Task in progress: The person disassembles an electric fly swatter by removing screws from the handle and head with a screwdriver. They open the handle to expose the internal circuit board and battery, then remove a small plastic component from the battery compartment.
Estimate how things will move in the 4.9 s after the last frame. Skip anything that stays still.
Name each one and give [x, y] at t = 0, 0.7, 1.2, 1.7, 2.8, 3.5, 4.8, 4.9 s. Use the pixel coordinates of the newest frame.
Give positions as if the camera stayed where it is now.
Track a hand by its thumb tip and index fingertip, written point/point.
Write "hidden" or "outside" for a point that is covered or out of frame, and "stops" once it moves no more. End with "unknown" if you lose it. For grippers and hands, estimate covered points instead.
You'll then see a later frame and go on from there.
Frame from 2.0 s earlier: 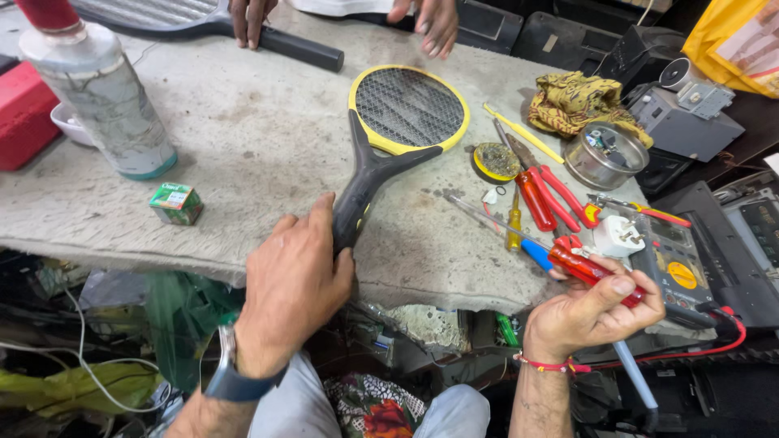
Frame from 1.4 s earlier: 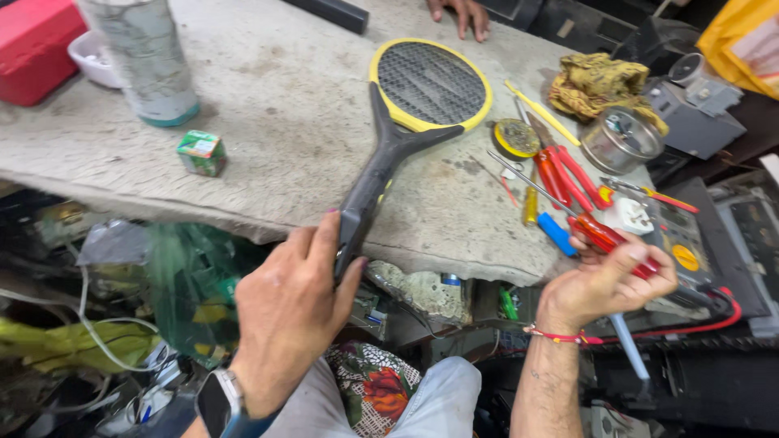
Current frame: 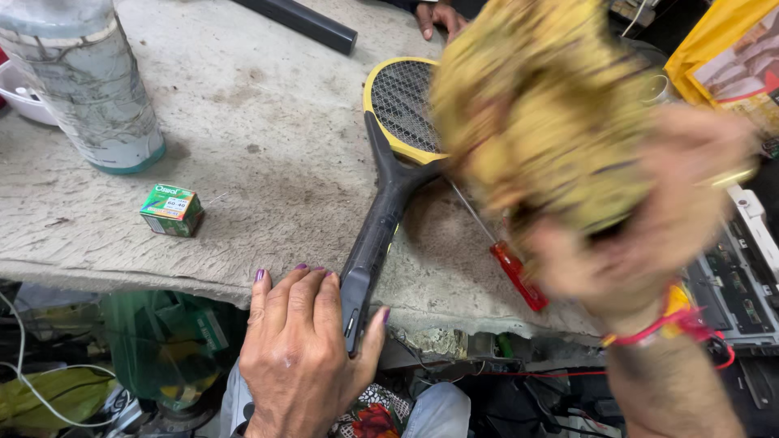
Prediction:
yellow and black electric fly swatter: [397, 180] [399, 187] [410, 191] [416, 204] [452, 173] [445, 170] [410, 188] [404, 191]
yellow patterned cloth: [542, 116] [408, 131] [402, 282] hidden [598, 134] stops
left hand: [374, 313]/[330, 277] [366, 303]/[329, 279] [374, 329]/[331, 282] [352, 340]/[342, 293] [424, 357]/[432, 315] [384, 362]/[371, 314] [432, 349]/[408, 284] [428, 350]/[403, 288]
right hand: [547, 200]/[617, 126] [375, 132]/[381, 108] [464, 292]/[442, 258] unknown

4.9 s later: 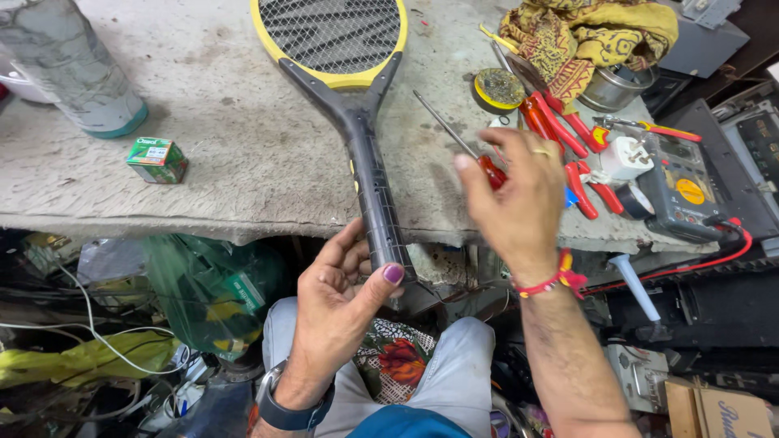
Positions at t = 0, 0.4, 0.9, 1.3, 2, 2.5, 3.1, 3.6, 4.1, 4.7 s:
yellow and black electric fly swatter: [354, 119] [351, 107] [353, 88] [350, 84] [349, 84] [346, 86] [341, 91] [348, 88] stops
long red-handled screwdriver: [482, 162] [492, 131] [544, 66] [472, 60] [504, 38] [443, 111] [431, 102] [433, 83] [460, 95] [468, 81]
left hand: [396, 269]/[374, 218] [416, 274]/[374, 211] [418, 253]/[374, 171] [421, 249]/[373, 169] [418, 250]/[370, 171] [419, 252]/[368, 172] [413, 253]/[363, 179] [414, 251]/[366, 171] [422, 244]/[375, 165] [418, 245]/[371, 166]
right hand: [459, 165]/[481, 141] [534, 150]/[562, 141] [673, 0]/outside outside outside outside outside outside [426, 146]/[432, 110] [428, 154]/[422, 117]

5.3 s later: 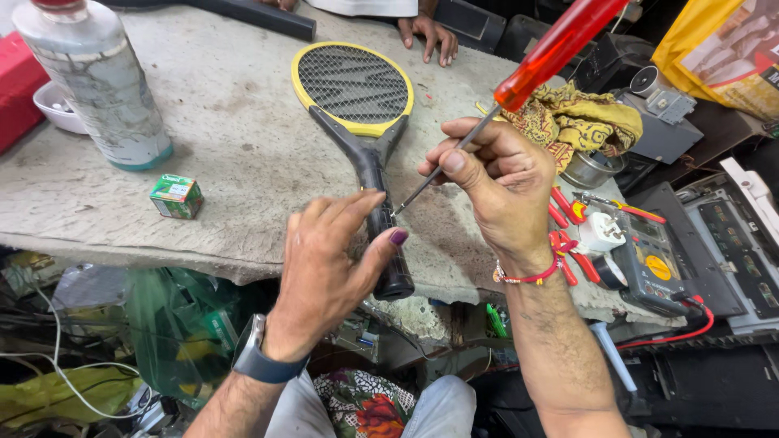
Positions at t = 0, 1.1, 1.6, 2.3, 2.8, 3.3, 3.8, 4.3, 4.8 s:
long red-handled screwdriver: [506, 100] [412, 56] [414, 53] [403, 37] [411, 47] [405, 37] [397, 46] stops
small silver screw: [393, 215] hidden hidden [259, 151] stops
left hand: [399, 240]/[379, 198] [373, 139]/[369, 129] [388, 137]/[379, 127] [392, 125]/[380, 125] [385, 115]/[391, 115] [389, 118]/[381, 118] [390, 119]/[382, 115] [387, 131]/[381, 120] [385, 119]/[387, 111]
right hand: [447, 153]/[446, 128] [378, 102]/[389, 96] [382, 99]/[385, 92] outside outside outside [381, 71]/[384, 66] [385, 71]/[381, 68] [381, 77]/[382, 74]

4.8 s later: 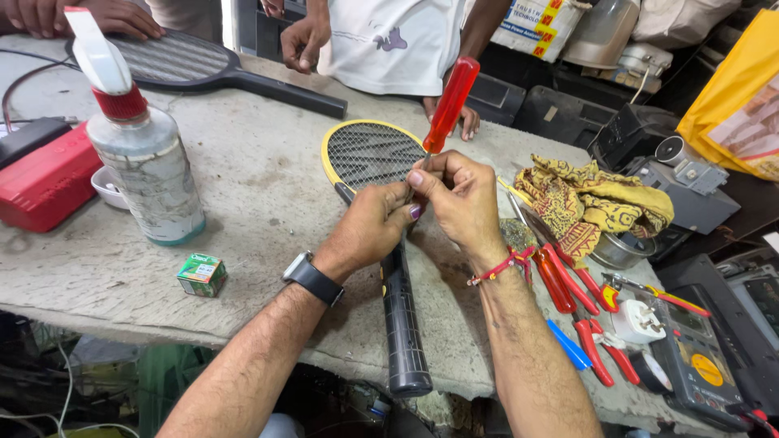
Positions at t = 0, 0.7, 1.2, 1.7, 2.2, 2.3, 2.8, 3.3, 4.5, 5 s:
long red-handled screwdriver: [433, 145] [438, 143] [479, 134] [493, 138] [471, 145] [468, 144] [469, 142] [463, 137] [464, 136] [471, 137]
left hand: [417, 210]/[418, 202] [415, 214]/[410, 208] [415, 223]/[412, 200] [323, 212]/[306, 195] [421, 194]/[421, 184] [437, 196]/[434, 187] [444, 189]/[440, 185] [433, 184]/[447, 184] [441, 191]/[427, 159] [440, 200]/[424, 138]
right hand: [415, 174]/[416, 170] [416, 180]/[420, 162] [447, 166]/[450, 145] [464, 157]/[473, 151] [445, 166]/[458, 163] [442, 166]/[456, 165] [491, 78]/[509, 64] [499, 78]/[482, 82] [443, 158]/[451, 137] [443, 158]/[453, 138]

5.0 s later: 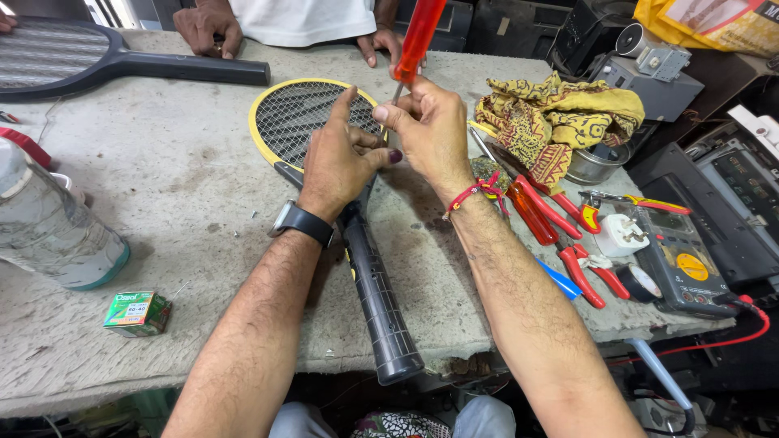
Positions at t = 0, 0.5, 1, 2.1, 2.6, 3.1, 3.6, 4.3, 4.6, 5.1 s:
long red-handled screwdriver: [404, 75] [428, 62] [430, 66] [406, 72] [406, 73] [394, 66] [405, 74] [435, 36] [447, 36] [455, 32]
left hand: [388, 158]/[351, 89] [370, 165]/[370, 128] [271, 177]/[268, 162] [394, 140]/[392, 133] [390, 133]/[400, 125] [394, 138]/[382, 131] [396, 139]/[374, 98] [368, 149]/[375, 122] [369, 151]/[372, 149] [315, 121]/[299, 126]
right hand: [378, 108]/[385, 81] [398, 100]/[400, 99] [398, 100]/[403, 102] outside/[425, 13] outside/[401, 33] [382, 95]/[386, 88] [386, 100]/[389, 77] [400, 82]/[404, 73] [412, 77]/[419, 70] [399, 72]/[412, 64]

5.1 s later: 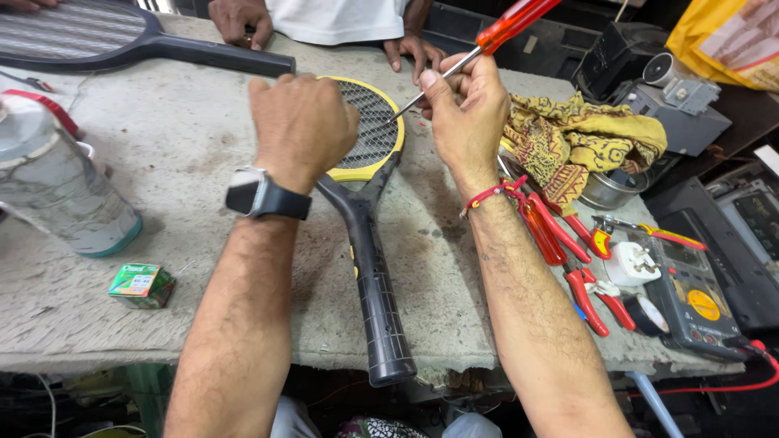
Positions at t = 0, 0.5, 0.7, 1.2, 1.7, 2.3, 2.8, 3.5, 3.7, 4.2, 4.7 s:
long red-handled screwdriver: [487, 43] [369, 81] [345, 79] [290, 70] [312, 65] [337, 76] [337, 67] [344, 57] [354, 54] [345, 64] [327, 72]
left hand: [338, 115]/[321, 119] [272, 160]/[272, 146] [309, 164]/[307, 146] [319, 161]/[316, 147] [340, 134]/[338, 125] [346, 134]/[334, 119] [334, 149]/[321, 116] [311, 170]/[312, 161] [311, 161]/[308, 154] [248, 158]/[248, 145] [297, 148]/[303, 137]
right hand: [427, 76]/[440, 70] [331, 121]/[344, 112] [316, 126]/[329, 116] outside outside [302, 83]/[317, 62] [317, 96]/[323, 68] [325, 107]/[323, 96] [330, 97]/[331, 88] [315, 100]/[319, 96] [305, 107]/[308, 99]

